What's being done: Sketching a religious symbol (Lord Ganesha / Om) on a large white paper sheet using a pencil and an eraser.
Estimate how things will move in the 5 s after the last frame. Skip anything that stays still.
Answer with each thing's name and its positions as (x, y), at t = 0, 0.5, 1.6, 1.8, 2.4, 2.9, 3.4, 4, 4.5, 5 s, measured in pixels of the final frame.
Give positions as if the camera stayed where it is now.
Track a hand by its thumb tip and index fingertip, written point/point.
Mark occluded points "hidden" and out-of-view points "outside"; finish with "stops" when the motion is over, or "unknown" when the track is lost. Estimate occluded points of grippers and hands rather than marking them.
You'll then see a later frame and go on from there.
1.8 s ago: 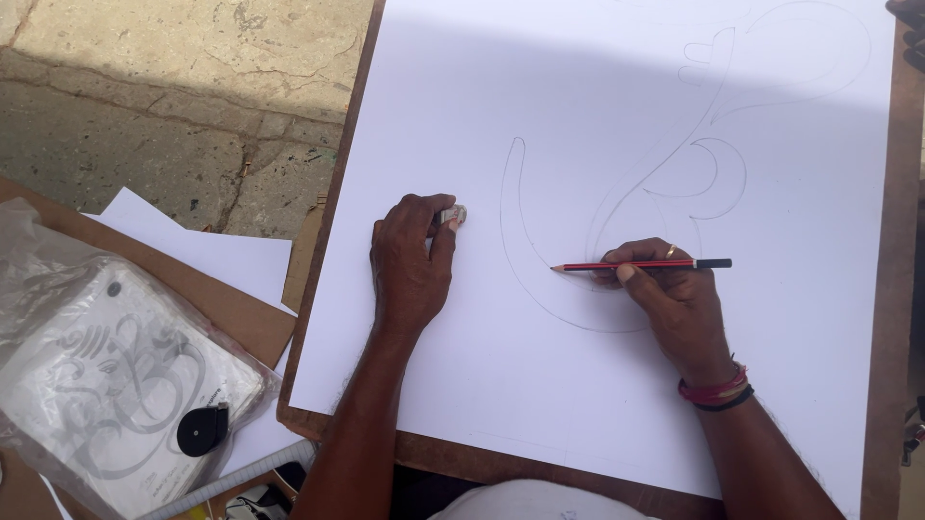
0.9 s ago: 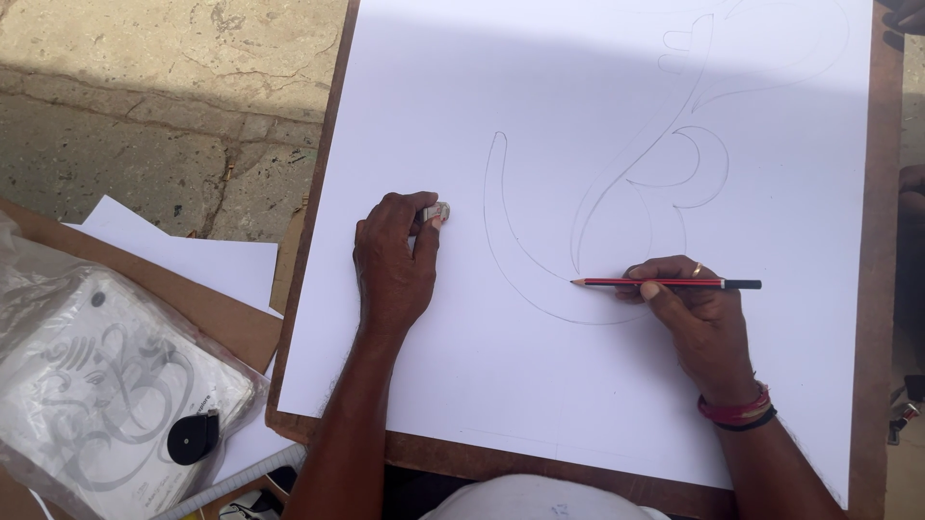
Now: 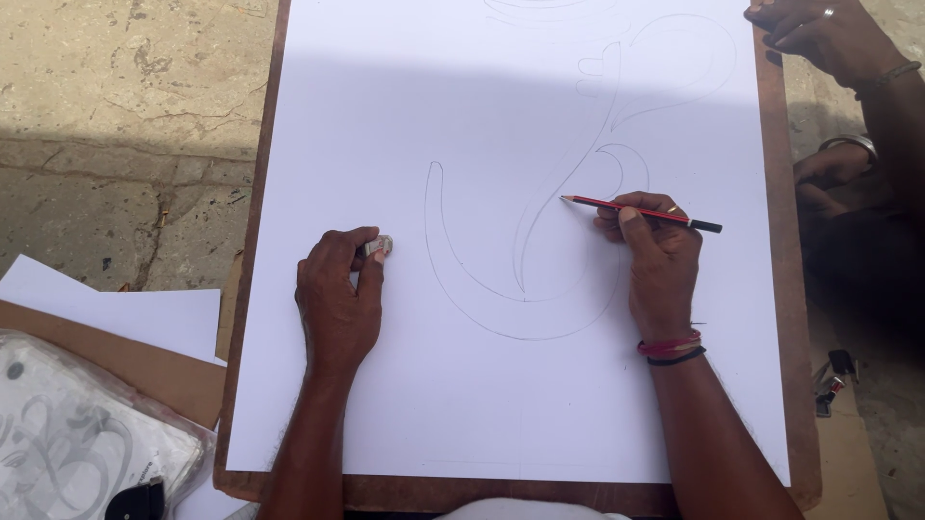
red and black pencil: (642, 212) (641, 213) (666, 249) (670, 258) (675, 280) (677, 296) (671, 311) (651, 323) (625, 325) (693, 375)
small grey-white eraser: (377, 246) (379, 243) (379, 246) (378, 245) (380, 245) (380, 244) (381, 244) (379, 243) (380, 242) (352, 256)
left hand: (377, 256)/(375, 238) (377, 256)/(376, 236) (379, 256)/(377, 238) (378, 256)/(377, 236) (379, 257)/(377, 237) (379, 259)/(379, 237) (380, 256)/(379, 236) (378, 256)/(377, 234) (378, 256)/(378, 233) (352, 267)/(346, 249)
right hand: (628, 208)/(619, 203) (627, 210)/(617, 204) (652, 246)/(642, 237) (656, 252)/(646, 244) (661, 275)/(652, 265) (660, 293)/(652, 282) (653, 308)/(646, 297) (633, 320)/(625, 306) (610, 324)/(599, 311) (674, 366)/(665, 343)

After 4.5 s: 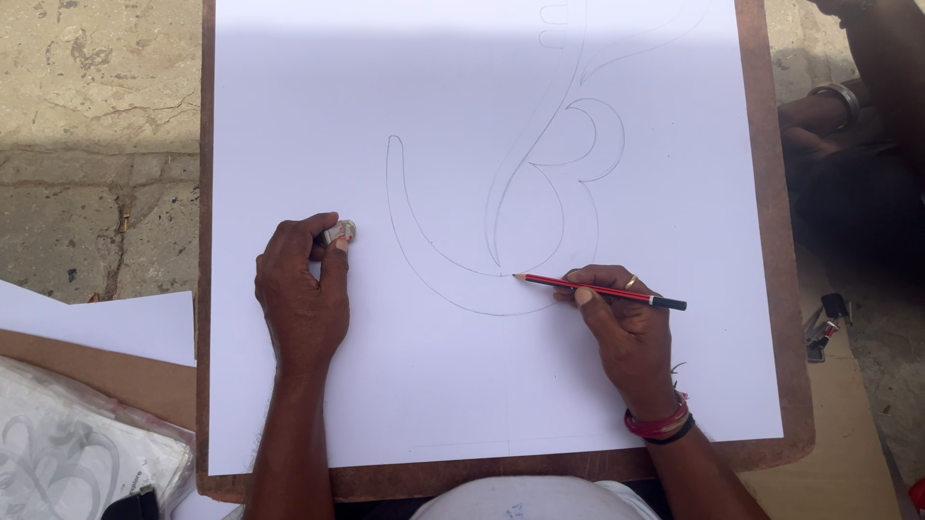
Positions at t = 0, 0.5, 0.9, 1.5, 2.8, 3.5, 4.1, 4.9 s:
red and black pencil: (600, 290) (672, 333) (829, 276) (837, 255) (748, 222) (761, 153) (684, 169) (672, 171)
small grey-white eraser: (340, 231) (312, 249) (281, 269) (313, 310) (438, 325) (445, 333) (445, 323) (444, 325)
large white paper sheet with pencil sketch: (483, 134) (483, 134) (487, 111) (501, 132) (452, 113) (459, 122) stops
left hand: (340, 246)/(336, 222) (313, 260)/(305, 242) (282, 274)/(270, 263) (313, 321)/(303, 302) (427, 334)/(426, 312) (437, 335)/(439, 315) stops
right hand: (584, 291)/(572, 278) (652, 326)/(642, 304) (792, 272)/(808, 251) (795, 253)/(824, 230) (705, 221)/(716, 185) (736, 145)/(731, 115) (682, 168)/(678, 162) (667, 170)/(662, 164)

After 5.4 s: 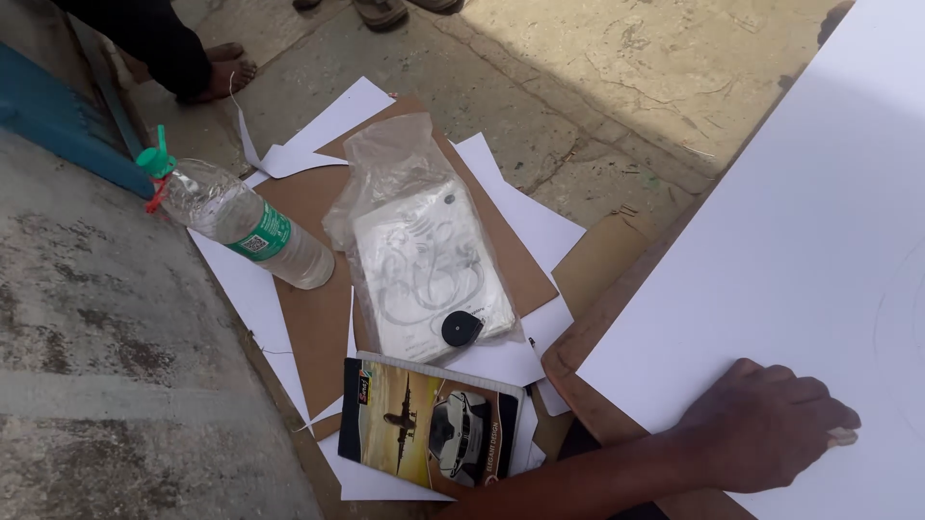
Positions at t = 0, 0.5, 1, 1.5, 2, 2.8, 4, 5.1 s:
small grey-white eraser: (841, 435) (829, 449) (676, 403) (754, 413) (767, 416) (763, 416) (750, 416) (745, 416)
left hand: (823, 443)/(839, 428) (813, 462)/(830, 440) (682, 413)/(694, 403) (745, 419)/(761, 409) (757, 422)/(773, 413) (756, 419)/(767, 412) (741, 420)/(753, 407) (736, 420)/(748, 403)

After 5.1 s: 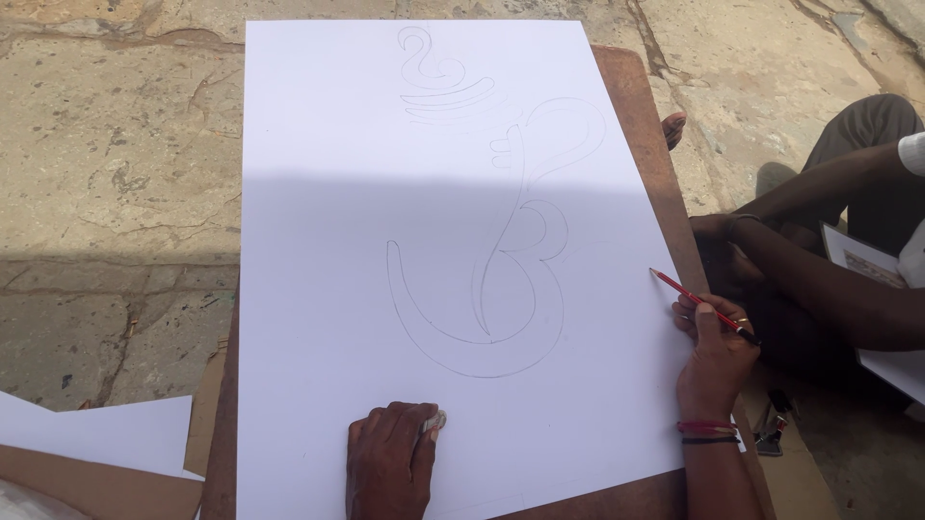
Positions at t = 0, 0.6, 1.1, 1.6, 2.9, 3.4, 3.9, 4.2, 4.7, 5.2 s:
red and black pencil: (704, 306) (734, 353) hidden hidden (681, 248) (618, 246) (616, 247) (625, 241) (647, 236) (675, 244)
small grey-white eraser: (434, 422) (432, 414) (487, 389) (466, 391) (429, 386) stops
large white paper sheet with pencil sketch: (448, 228) (445, 219) (442, 260) (485, 237) (439, 200) stops
left hand: (430, 430)/(430, 410) (426, 422)/(429, 401) (485, 397)/(484, 386) (461, 398)/(465, 380) (427, 394)/(428, 376) stops
right hand: (704, 303)/(703, 298) (721, 353)/(719, 334) unknown

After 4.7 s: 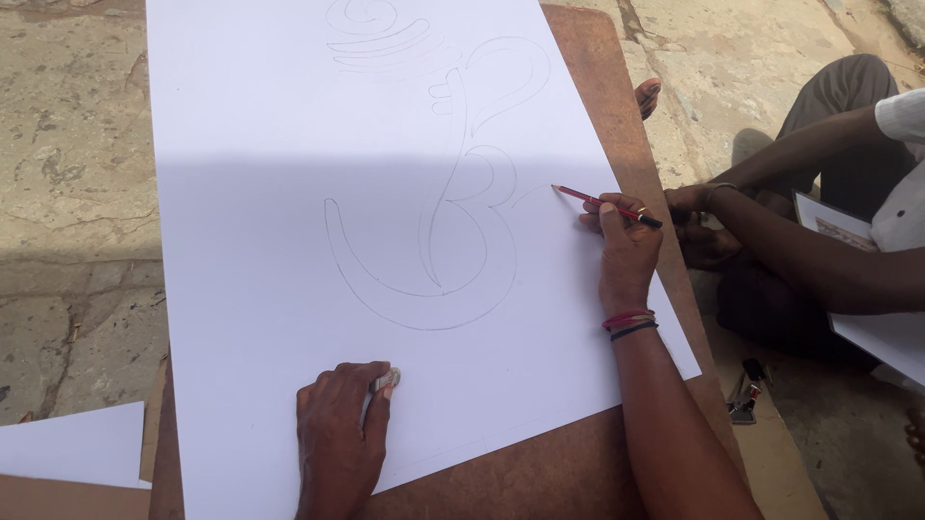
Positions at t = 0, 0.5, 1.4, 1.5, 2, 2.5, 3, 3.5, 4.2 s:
red and black pencil: (606, 205) (634, 211) (659, 225) (657, 219) (642, 209) (660, 222) (670, 237) (680, 255) (688, 280)
right hand: (606, 205)/(601, 197) (635, 209)/(631, 204) (663, 224)/(658, 219) (662, 220)/(656, 215) (643, 207)/(640, 201) (662, 221)/(658, 215) (673, 236)/(670, 230) (682, 256)/(676, 249) (691, 278)/(686, 272)

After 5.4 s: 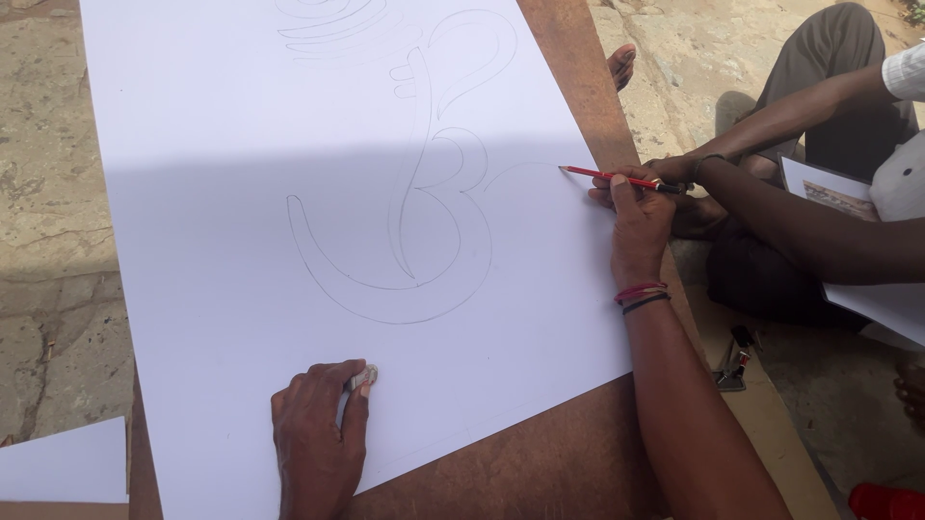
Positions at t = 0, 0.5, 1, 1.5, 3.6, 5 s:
red and black pencil: (620, 179) (634, 188) (643, 204) (653, 223) hidden (643, 181)
small grey-white eraser: (363, 376) (363, 376) (361, 376) (358, 375) (404, 332) (367, 354)
left hand: (362, 384)/(361, 369) (361, 383)/(359, 370) (360, 385)/(358, 369) (358, 384)/(355, 368) (402, 344)/(399, 323) (367, 364)/(364, 349)
right hand: (618, 176)/(613, 170) (633, 185)/(627, 181) (643, 199)/(638, 197) (652, 220)/(647, 217) (556, 299)/(547, 290) (637, 176)/(631, 173)

